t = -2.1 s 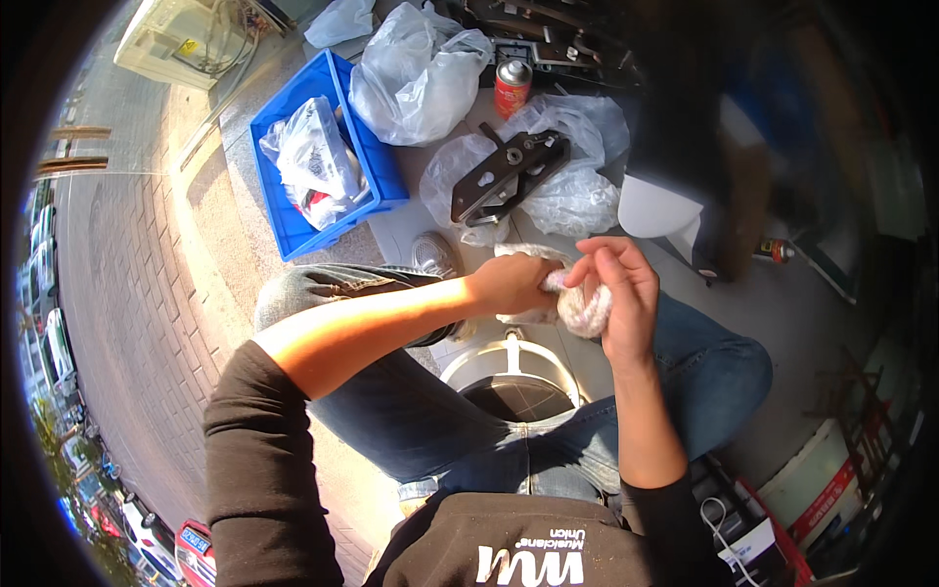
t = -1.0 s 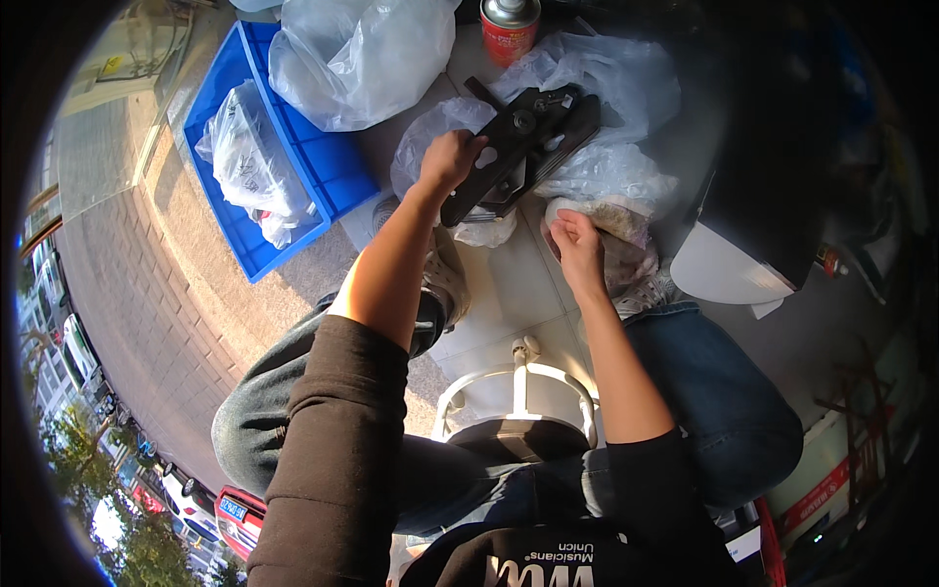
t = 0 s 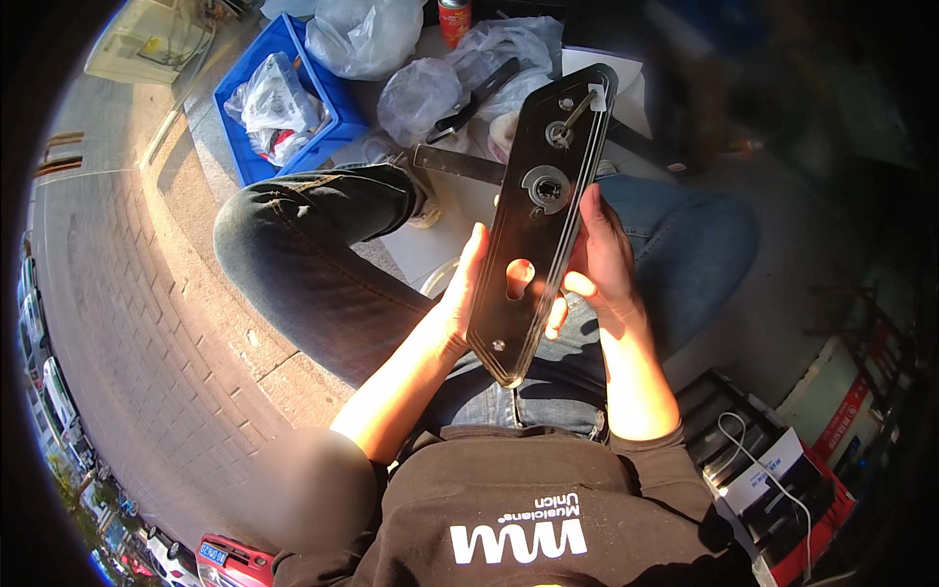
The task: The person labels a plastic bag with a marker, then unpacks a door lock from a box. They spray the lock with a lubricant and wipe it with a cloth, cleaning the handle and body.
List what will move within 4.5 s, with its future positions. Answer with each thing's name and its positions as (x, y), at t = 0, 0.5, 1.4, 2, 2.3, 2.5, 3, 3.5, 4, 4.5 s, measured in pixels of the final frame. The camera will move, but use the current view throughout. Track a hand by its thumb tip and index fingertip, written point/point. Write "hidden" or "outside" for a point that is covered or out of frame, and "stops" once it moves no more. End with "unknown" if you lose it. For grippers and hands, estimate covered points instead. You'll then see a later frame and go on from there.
black door lock plate with lever handle: (540, 213) (502, 198) (540, 218) (501, 204) (484, 203) (483, 201) (471, 193) (474, 198) (480, 204) (538, 214)
left hand: (463, 217)/(566, 256) (470, 262)/(550, 233) (479, 202)/(577, 239) (443, 189)/(557, 212) (435, 210)/(542, 230) (459, 243)/(525, 217) (433, 258)/(517, 215) (401, 218)/(535, 230) (400, 260)/(546, 262) (448, 284)/(565, 315)
right hand: (591, 185)/(552, 190) (591, 133)/(610, 80) (639, 124)/(539, 107) (583, 179)/(571, 158) (531, 190)/(538, 189) (525, 200)/(534, 180) (535, 231)/(543, 196) (558, 173)/(558, 161) (521, 247)/(541, 201) (678, 178)/(659, 167)

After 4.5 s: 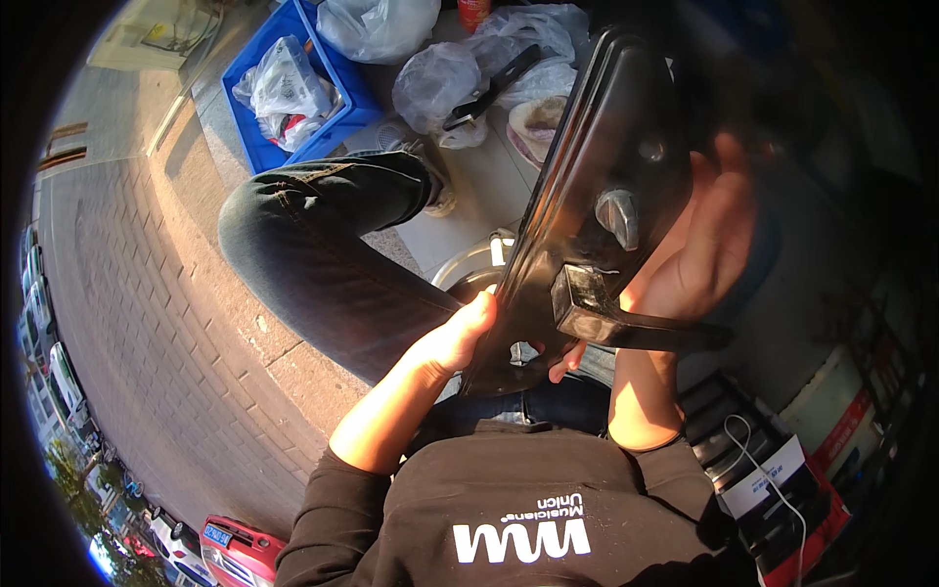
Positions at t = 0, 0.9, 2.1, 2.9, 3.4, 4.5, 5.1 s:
black door lock plate with lever handle: (584, 242) (562, 225) (564, 201) (619, 232) (603, 226) (466, 166) (504, 170)
left hand: (471, 293)/(586, 323) (519, 251)/(562, 296) (515, 276)/(562, 270) (584, 322)/(564, 220) (568, 302)/(551, 208) (411, 163)/(506, 176) (440, 148)/(538, 173)
right hand: (716, 195)/(697, 179) (587, 252)/(631, 202) (621, 163)/(632, 143) (669, 233)/(705, 174) (762, 227)/(787, 197) (619, 181)/(661, 128) (606, 108)/(596, 91)

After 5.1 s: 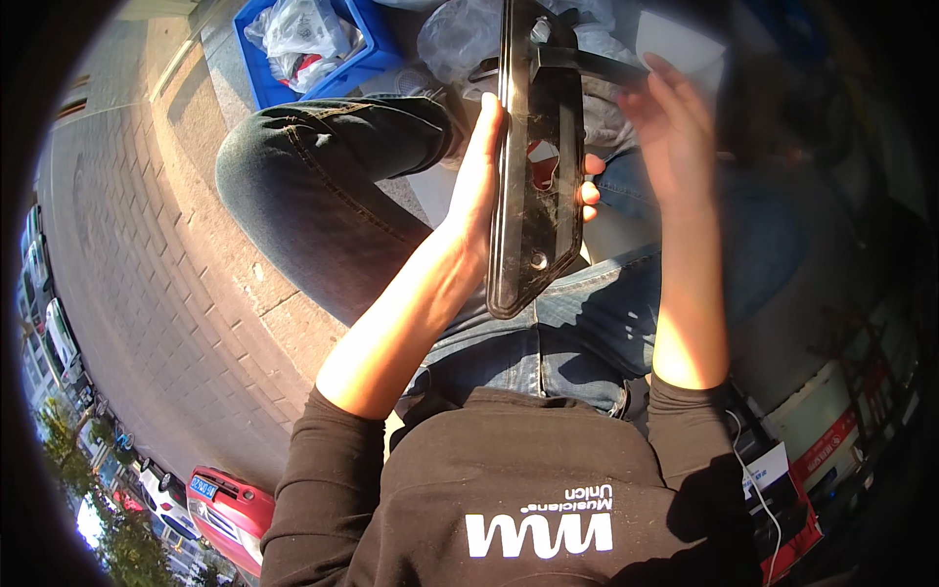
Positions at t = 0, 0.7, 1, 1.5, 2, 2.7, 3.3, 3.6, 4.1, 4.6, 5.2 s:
black door lock plate with lever handle: (540, 125) (571, 155) (586, 158) (482, 74) (600, 224) (513, 100) (504, 134) (532, 164) (553, 100) (465, 66) (492, 40)
blue, yellow and red lubricant spray can: hidden hidden hidden hidden hidden (808, 156) (782, 163) (790, 167) (865, 187) (816, 264) (657, 82)
left hand: (474, 92)/(577, 132) (512, 129)/(608, 156) (512, 137)/(631, 164) (516, 185)/(574, 65) (509, 151)/(593, 222) (473, 60)/(532, 71) (470, 108)/(521, 125) (491, 134)/(543, 155) (509, 73)/(577, 92) (368, 51)/(506, 28) (423, 12)/(539, 27)
right hand: (656, 77)/(646, 59) (672, 140)/(666, 133) (700, 192)/(700, 173) (635, 230)/(581, 201) (682, 146)/(652, 134) (821, 227)/(821, 225) (786, 162)/(800, 179) (800, 168)/(812, 190) unknown

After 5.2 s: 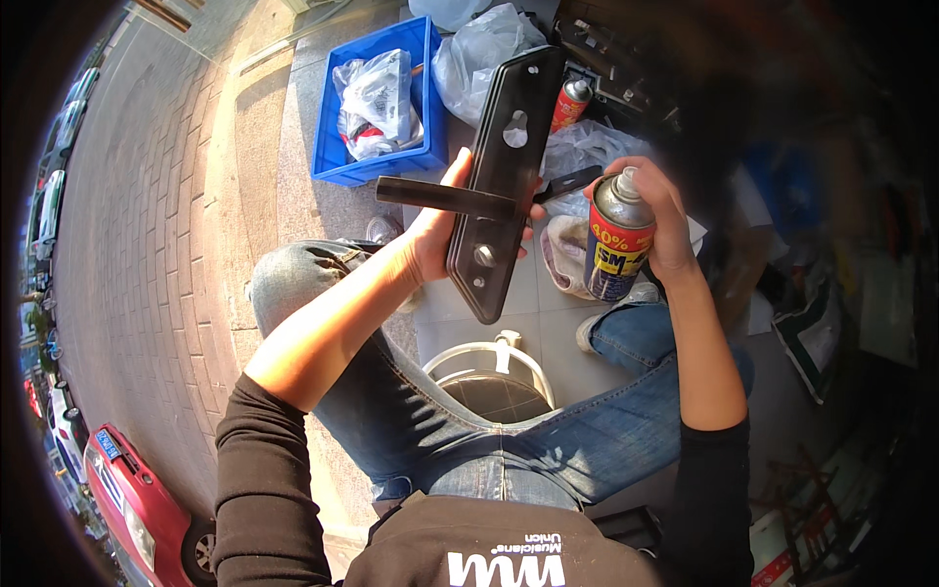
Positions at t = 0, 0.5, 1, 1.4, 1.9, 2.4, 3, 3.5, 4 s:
black door lock plate with lever handle: (503, 183) (513, 242) (514, 238) (520, 225) (482, 210) (441, 287) (465, 262) (481, 285) (487, 286)
blue, yellow and red lubricant spray can: (618, 242) (570, 246) (569, 245) (613, 246) (566, 211) (507, 247) (519, 219) (538, 259) (533, 263)
left hand: (465, 145)/(541, 182) (486, 202)/(542, 239) (491, 194)/(543, 234) (505, 187)/(547, 219) (453, 183)/(506, 195) (387, 284)/(456, 267) (407, 239)/(492, 248) (437, 259)/(501, 263) (441, 259)/(503, 267)
right hand: (640, 174)/(611, 174) (546, 213)/(563, 214) (543, 211)/(567, 209) (602, 180)/(599, 192) (529, 159)/(532, 169) (438, 238)/(458, 223) (495, 214)/(507, 191) (498, 249)/(512, 235) (496, 258)/(510, 242)

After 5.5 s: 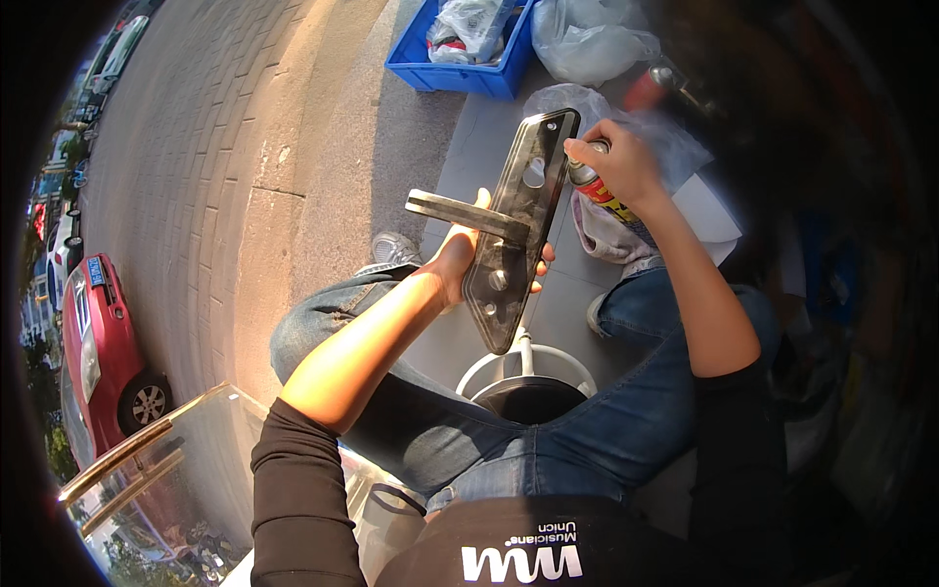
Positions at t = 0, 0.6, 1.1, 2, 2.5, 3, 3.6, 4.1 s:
black door lock plate with lever handle: (518, 227) (511, 222) (508, 221) (519, 238) (515, 239) (510, 227) (504, 227) (396, 179)
blue, yellow and red lubricant spray can: (603, 191) (609, 192) (611, 210) (611, 192) (602, 211) (613, 222) (625, 197) (513, 159)
left hand: (480, 187)/(546, 213) (474, 187)/(539, 213) (474, 188)/(533, 215) (487, 193)/(545, 225) (486, 195)/(542, 229) (478, 190)/(538, 219) (469, 189)/(534, 218) (372, 157)/(418, 164)
right hand: (569, 145)/(589, 146) (580, 143)/(603, 143) (585, 141)/(593, 147) (577, 141)/(604, 145) (563, 151)/(584, 152) (567, 146)/(570, 164) (596, 118)/(605, 133) (480, 176)/(511, 142)

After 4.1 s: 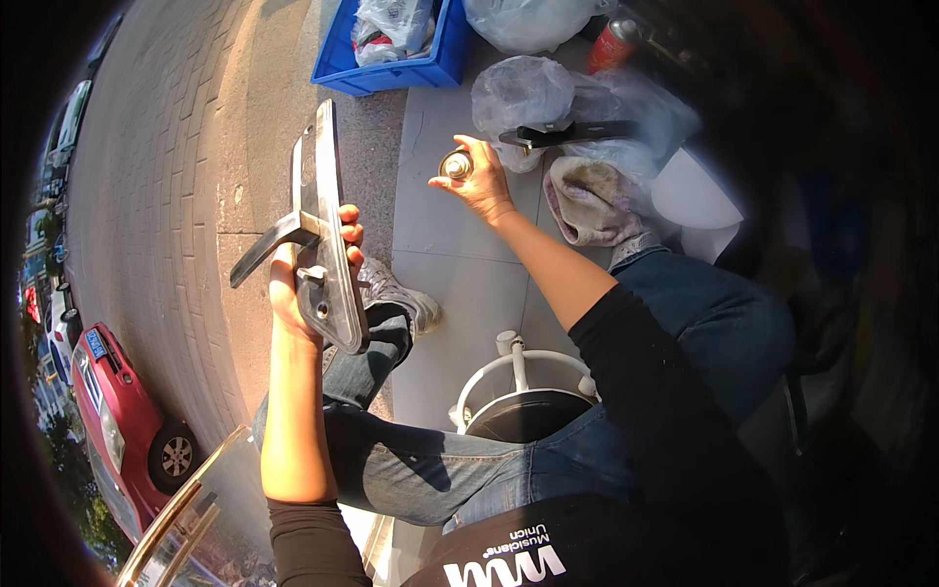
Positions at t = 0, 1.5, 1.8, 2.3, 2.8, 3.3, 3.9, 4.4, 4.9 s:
black door lock plate with lever handle: (323, 235) (514, 317) (541, 338) (544, 370) (543, 387) (537, 392) (526, 388) (536, 402) (548, 411)
white and pink cloth: (591, 201) (578, 329) (573, 341) (559, 348) (562, 333) (588, 308) (560, 361) (521, 369) (550, 317)
left hand: (291, 218)/(342, 210) (459, 286)/(543, 293) (477, 302)/(561, 320) (484, 343)/(570, 370) (487, 356)/(574, 386) (484, 361)/(569, 378) (467, 357)/(557, 380) (482, 366)/(573, 398) (490, 377)/(583, 402)
right hand: (430, 185)/(457, 139) (594, 380)/(560, 364) (560, 347)/(559, 324) (552, 359)/(547, 332) (576, 323)/(562, 302) (586, 310)/(661, 264) (574, 372)/(581, 356) (526, 382)/(536, 379) (549, 304)/(554, 292)

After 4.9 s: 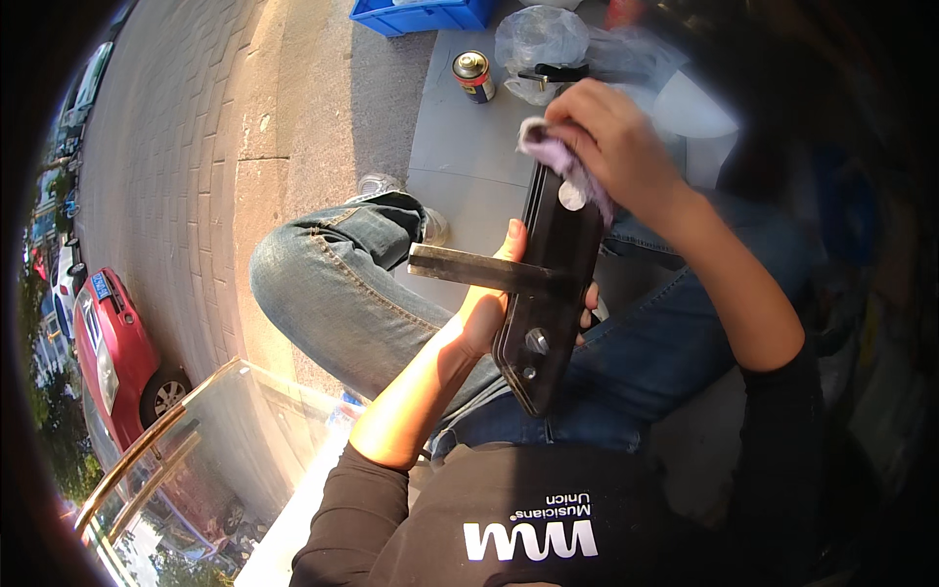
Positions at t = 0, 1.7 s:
black door lock plate with lever handle: (555, 261) (530, 250)
white and pink cloth: (558, 154) (566, 268)
left hand: (497, 217)/(590, 257) (483, 210)/(550, 223)
right hand: (555, 132)/(560, 120) (579, 256)/(574, 247)

